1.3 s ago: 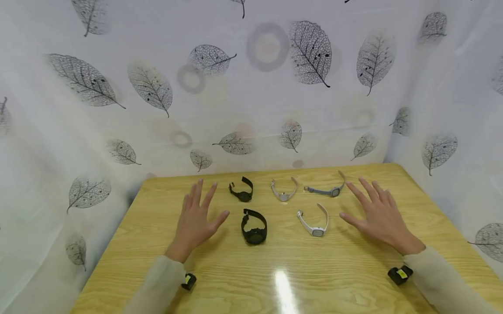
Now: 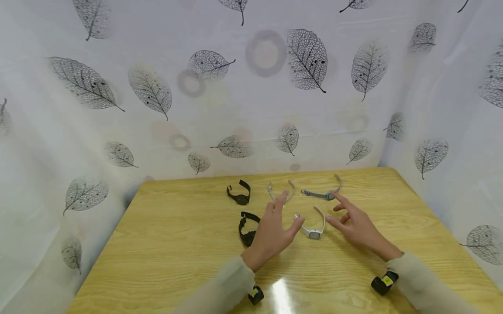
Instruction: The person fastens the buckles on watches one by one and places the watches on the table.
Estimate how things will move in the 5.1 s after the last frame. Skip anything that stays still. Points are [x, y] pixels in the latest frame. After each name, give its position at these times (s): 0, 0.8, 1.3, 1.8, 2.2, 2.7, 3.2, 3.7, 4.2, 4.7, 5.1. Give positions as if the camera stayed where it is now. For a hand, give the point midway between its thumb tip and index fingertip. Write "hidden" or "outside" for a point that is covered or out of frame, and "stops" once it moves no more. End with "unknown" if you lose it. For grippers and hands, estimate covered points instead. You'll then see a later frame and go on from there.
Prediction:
left hand: [297, 204] [301, 208] [303, 215] [303, 217] [305, 213] [304, 209] [301, 204] [302, 205] [302, 204] [306, 206] [306, 207]
right hand: [329, 206] [323, 211] [321, 213] [323, 215] [323, 211] [321, 206] [321, 207] [319, 209] stops

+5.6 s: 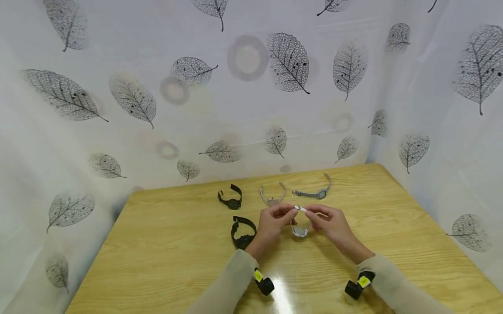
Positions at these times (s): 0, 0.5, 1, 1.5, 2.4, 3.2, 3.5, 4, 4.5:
white wristwatch: [299, 232] [299, 231] [297, 231] [299, 229] [298, 230] [296, 232] [294, 228] [297, 226] [289, 223]
right hand: [305, 211] [302, 211] [302, 212] [304, 211] [304, 212] [300, 212] [299, 210] [299, 212] [302, 201]

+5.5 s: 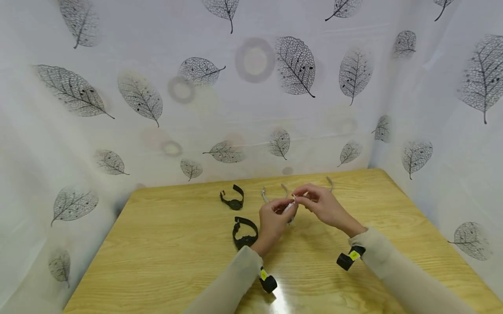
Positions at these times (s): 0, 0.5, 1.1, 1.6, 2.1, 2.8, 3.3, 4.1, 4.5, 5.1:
right hand: [294, 198] [301, 193] [304, 193] [304, 193] [305, 192] [303, 195] [301, 196] [301, 197] [300, 199] [297, 205]

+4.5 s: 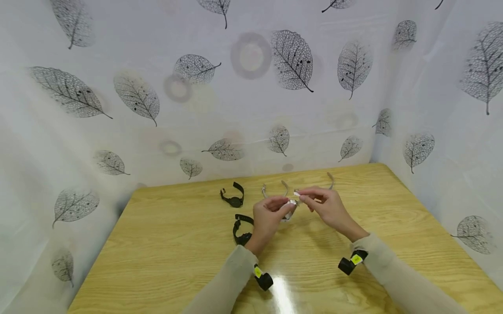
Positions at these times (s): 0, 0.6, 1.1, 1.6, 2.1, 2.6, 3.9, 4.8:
left hand: [292, 202] [289, 202] [290, 203] [289, 202] [289, 203] [290, 203] [289, 201] [285, 195]

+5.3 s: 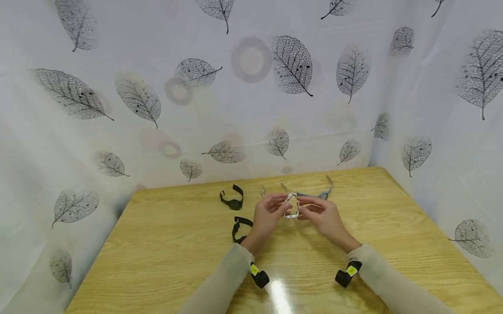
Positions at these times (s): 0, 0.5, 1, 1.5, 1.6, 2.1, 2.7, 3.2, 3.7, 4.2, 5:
left hand: [289, 200] [293, 208] [294, 209] [293, 211] [294, 212] [295, 214] [294, 215] [293, 211] [291, 203] [279, 201] [241, 202]
right hand: [298, 204] [303, 204] [304, 205] [302, 209] [302, 210] [302, 215] [301, 214] [303, 212] [303, 205] [301, 201] [285, 198]

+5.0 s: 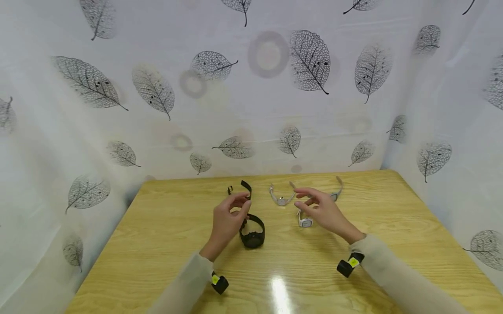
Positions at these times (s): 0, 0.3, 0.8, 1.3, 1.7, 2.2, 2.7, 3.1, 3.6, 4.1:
left hand: [251, 199] [240, 201] [236, 206] [236, 209] [239, 211] [242, 214] [243, 217] [242, 218] [244, 214] [245, 209]
right hand: [295, 198] [289, 198] [277, 200] [263, 208] [258, 213] [256, 216] [256, 218] [257, 218] [258, 215] [259, 209]

